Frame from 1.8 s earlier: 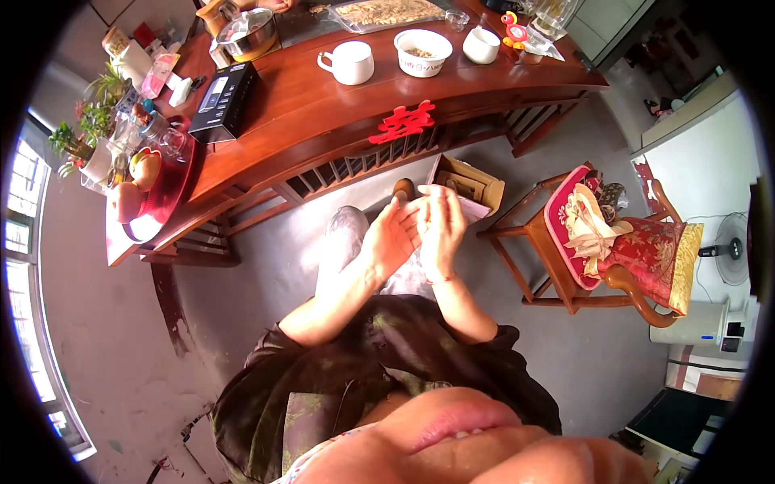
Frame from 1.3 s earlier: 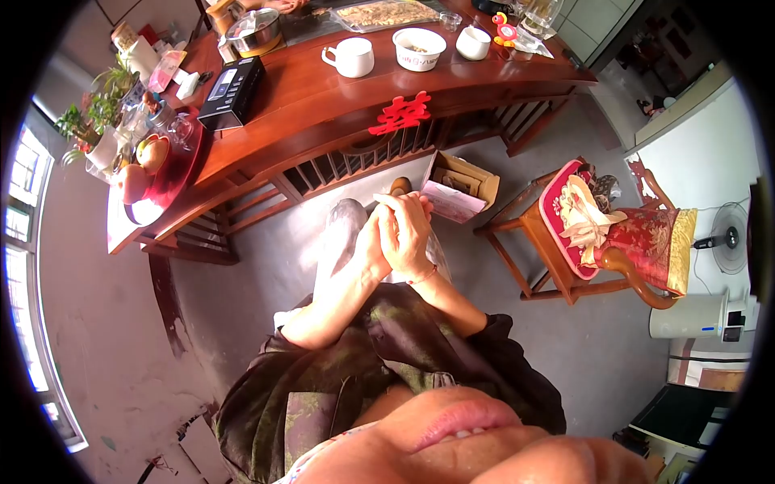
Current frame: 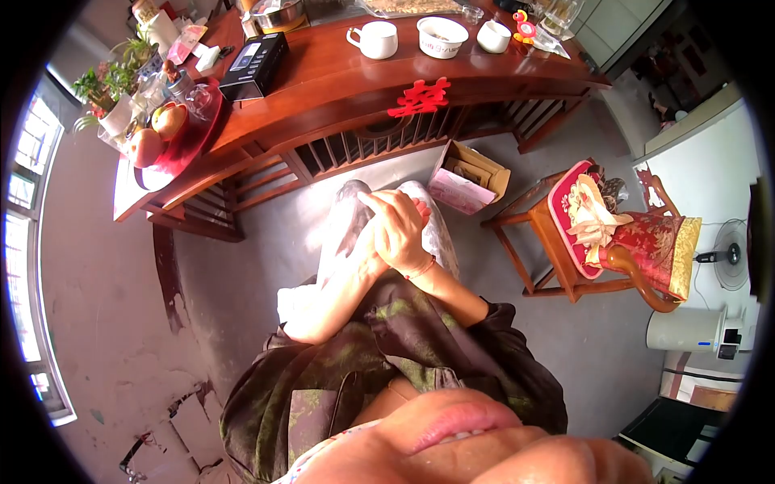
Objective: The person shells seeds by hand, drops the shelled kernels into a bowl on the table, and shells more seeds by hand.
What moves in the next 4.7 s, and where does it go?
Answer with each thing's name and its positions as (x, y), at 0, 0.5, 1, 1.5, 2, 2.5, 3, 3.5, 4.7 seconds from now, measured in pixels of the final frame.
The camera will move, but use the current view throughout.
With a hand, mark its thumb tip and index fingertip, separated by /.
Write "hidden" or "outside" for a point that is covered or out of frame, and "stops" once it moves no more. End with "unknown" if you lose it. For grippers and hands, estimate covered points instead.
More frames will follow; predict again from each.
left hand: (378, 200)/(399, 195) (376, 205)/(386, 198) (379, 198)/(373, 222) (342, 181)/(338, 208) unknown
right hand: (376, 217)/(368, 194) (383, 216)/(372, 201) (436, 187)/(426, 176) (434, 186)/(424, 174) (430, 185)/(421, 175) (425, 187)/(417, 177) (418, 161)/(411, 150) (417, 132)/(410, 124) (362, 58)/(357, 47)

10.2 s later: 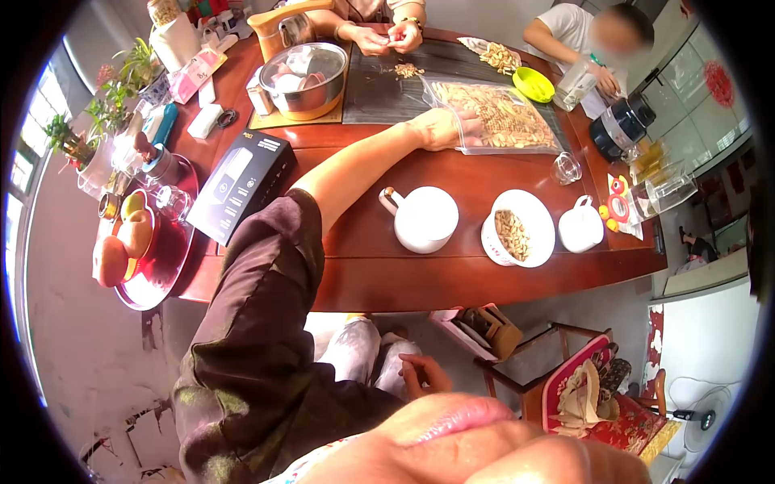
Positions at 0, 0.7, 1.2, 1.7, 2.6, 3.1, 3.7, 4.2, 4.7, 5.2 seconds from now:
handful of unshelled seeds: hidden (431, 110) (380, 163) (315, 412) (324, 451) (314, 446) (321, 419) (328, 416) (330, 414) (339, 412)
left hand: (479, 145)/(474, 132) (440, 109)/(428, 112) (381, 129)/(380, 150) (319, 382)/(314, 405) (327, 437)/(317, 451) (320, 431)/(313, 442) (328, 402)/(323, 419) (334, 399)/(327, 414) (338, 397)/(333, 413) (338, 398)/(335, 412)
right hand: (405, 365)/(404, 357) (399, 373)/(398, 366) (408, 374)/(412, 361) (328, 437)/(337, 425) outside outside (317, 463)/(318, 465) (318, 456)/(321, 457) (317, 455)/(325, 457) (327, 457)/(329, 456)

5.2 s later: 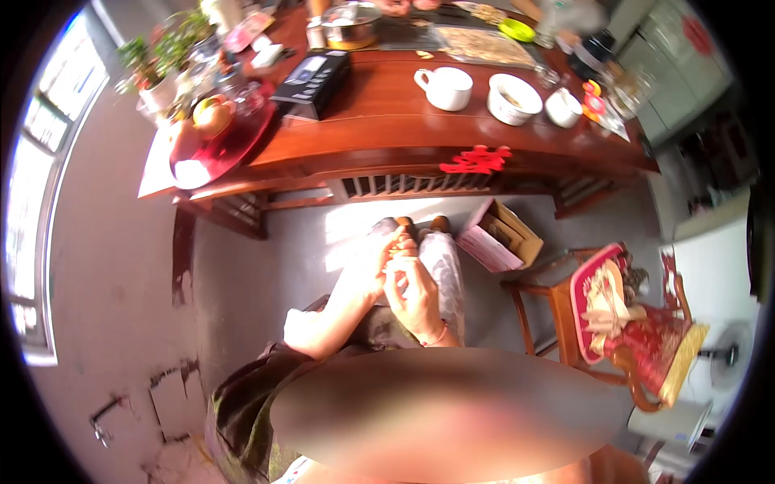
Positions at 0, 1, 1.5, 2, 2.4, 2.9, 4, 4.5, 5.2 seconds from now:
handful of unshelled seeds: (397, 246) hidden hidden (385, 254) (387, 262) hidden hidden hidden hidden
left hand: (396, 231)/(394, 246) (389, 225)/(390, 238) (383, 222)/(389, 233) (383, 226)/(390, 235) (382, 234)/(387, 249) (401, 258)/(411, 257) (405, 264)/(410, 262) (403, 268)/(407, 269) (405, 270)/(405, 272)
right hand: (393, 274)/(396, 266) (713, 212)/(741, 197) (455, 239)/(457, 220) (386, 278)/(383, 272) (402, 269)/(399, 259) (420, 262)/(422, 250) (417, 268)/(415, 276) stops

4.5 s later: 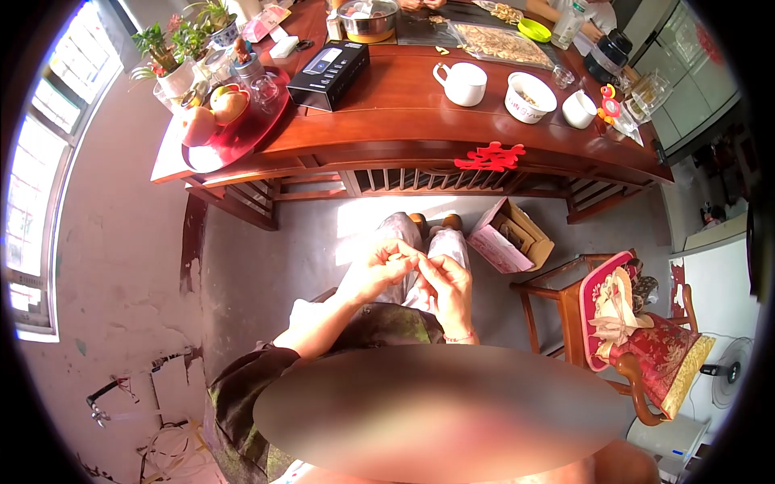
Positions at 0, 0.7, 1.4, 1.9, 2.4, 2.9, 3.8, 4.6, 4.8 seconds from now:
left hand: (411, 259)/(416, 261) (414, 262)/(414, 264) (415, 268)/(414, 268) (411, 257)/(413, 259) (416, 252)/(420, 253) (419, 254)/(423, 255) (416, 239)/(420, 239) stops
right hand: (426, 262)/(422, 270) (426, 263)/(421, 271) (425, 270)/(420, 278) (421, 269)/(420, 265) (424, 267)/(423, 264) (431, 265)/(429, 263) (438, 246)/(423, 243) (431, 246)/(420, 247) (427, 247)/(418, 246)

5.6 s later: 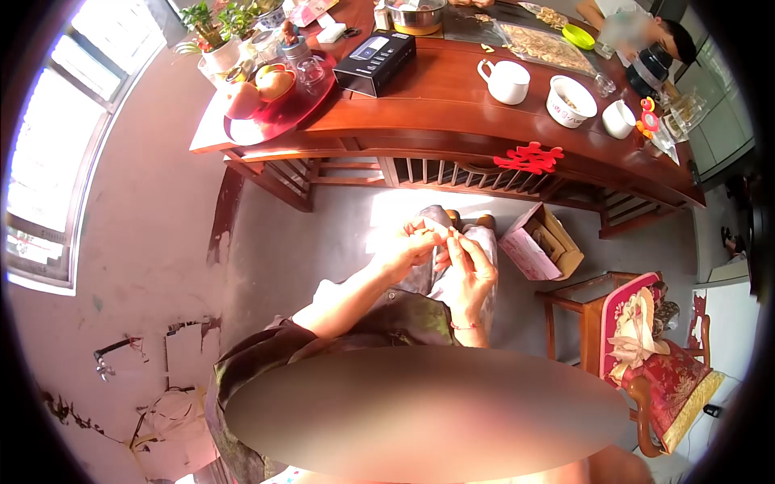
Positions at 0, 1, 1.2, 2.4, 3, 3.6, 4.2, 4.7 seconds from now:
handful of unshelled seeds: hidden hidden hidden (429, 216) (437, 227) (433, 251) hidden hidden
left hand: (439, 234)/(442, 237) (447, 238)/(450, 246) (446, 238)/(446, 250) (424, 186)/(439, 191) (430, 202)/(445, 206) (447, 234)/(448, 239) (445, 245)/(449, 244) (443, 252)/(440, 255)
right hand: (451, 244)/(452, 234) (459, 248)/(458, 238) (466, 248)/(462, 240) (448, 242)/(452, 235) (445, 242)/(448, 238) (458, 245)/(461, 237) (457, 254)/(452, 255) (454, 261)/(448, 266)

